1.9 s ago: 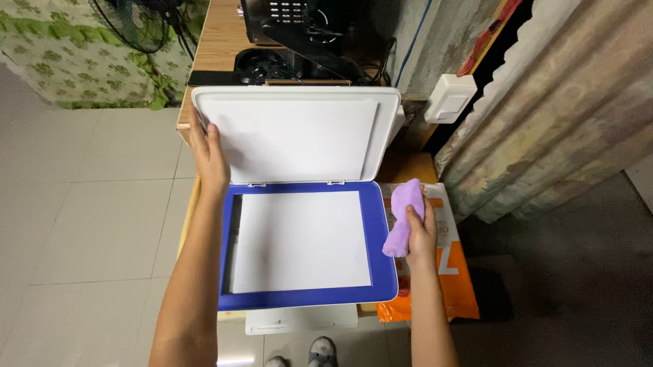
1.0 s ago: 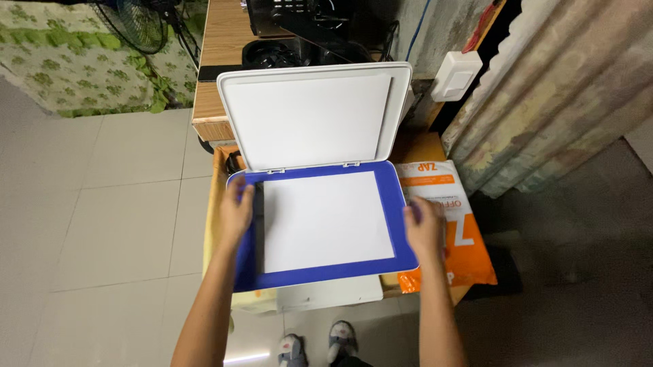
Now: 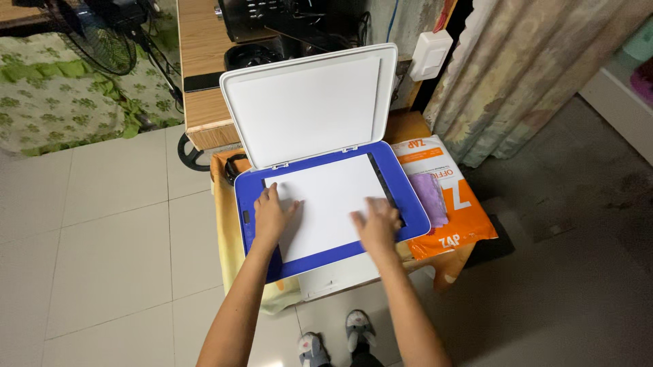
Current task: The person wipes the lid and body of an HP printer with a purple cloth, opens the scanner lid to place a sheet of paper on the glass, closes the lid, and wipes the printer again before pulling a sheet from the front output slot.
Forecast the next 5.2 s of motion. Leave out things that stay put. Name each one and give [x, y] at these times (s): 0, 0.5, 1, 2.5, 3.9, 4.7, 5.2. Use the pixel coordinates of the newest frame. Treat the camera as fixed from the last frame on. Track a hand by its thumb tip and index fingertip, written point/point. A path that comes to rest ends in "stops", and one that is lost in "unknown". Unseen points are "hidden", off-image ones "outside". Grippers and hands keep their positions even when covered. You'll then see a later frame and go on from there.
white sheet of paper: [329, 207] [326, 205] [325, 205] [442, 99] [328, 204] [319, 205] [323, 208]
white HP scanner lid: [311, 107] [311, 107] [311, 107] [314, 153] [338, 202] stops
left hand: [297, 203]/[273, 182] [300, 214]/[276, 183] [287, 190]/[267, 175] [241, 179]/[239, 170] [291, 235]/[285, 213] [300, 236]/[292, 213] [302, 241]/[293, 218]
right hand: [349, 215]/[367, 199] [358, 214]/[384, 204] [356, 203]/[376, 186] [521, 124]/[524, 124] [387, 195]/[402, 183] [388, 270]/[381, 284] [350, 278]/[352, 278]

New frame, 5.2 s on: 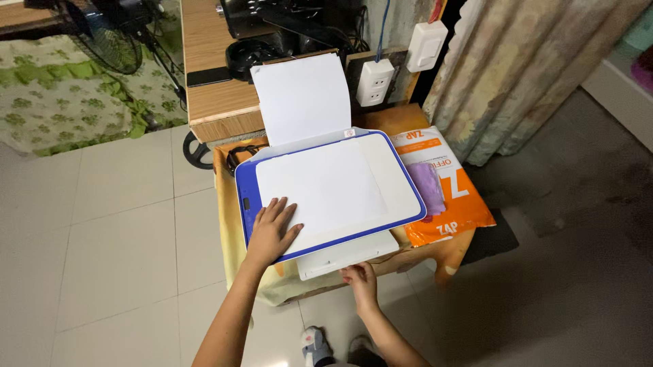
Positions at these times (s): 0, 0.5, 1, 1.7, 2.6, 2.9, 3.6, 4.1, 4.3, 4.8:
white sheet of paper: [321, 193] [324, 197] [329, 197] [328, 217] [355, 245] [349, 286] [348, 310] [354, 288] [350, 277] [354, 280]
left hand: [301, 226]/[293, 205] [303, 229]/[296, 208] [310, 235]/[301, 215] [313, 269]/[309, 244] [312, 267]/[296, 261] [305, 283]/[294, 277] [305, 296]/[307, 299] [311, 273]/[314, 278] [309, 274]/[315, 277] [319, 282]/[324, 289]
right hand: [349, 266]/[351, 266] [343, 270]/[347, 240] [350, 265]/[352, 246] [356, 241]/[350, 243] [381, 252]/[380, 242] [379, 283]/[374, 275] [373, 302]/[372, 296] [379, 273]/[379, 270] [374, 260]/[372, 257] [376, 261]/[378, 264]

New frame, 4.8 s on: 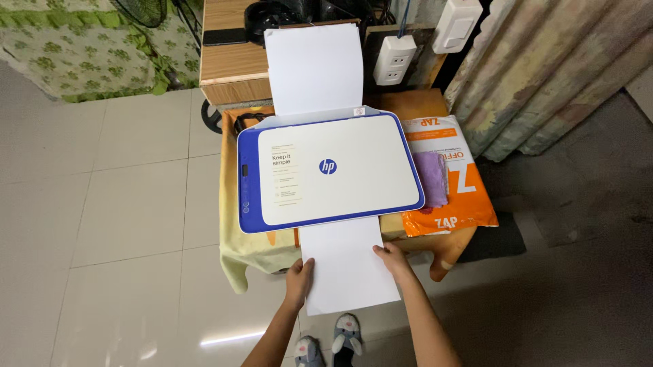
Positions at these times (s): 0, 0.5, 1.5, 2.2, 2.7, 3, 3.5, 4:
left hand: [311, 257]/[315, 264] [305, 251]/[310, 253] [304, 251]/[316, 254] [305, 252]/[310, 255] stops
right hand: [371, 244]/[373, 248] [367, 235]/[369, 238] [366, 214]/[347, 212] [374, 223]/[354, 224] [369, 245]/[368, 243] [370, 235]/[371, 232] [371, 233]/[373, 234] [368, 229]/[367, 229]

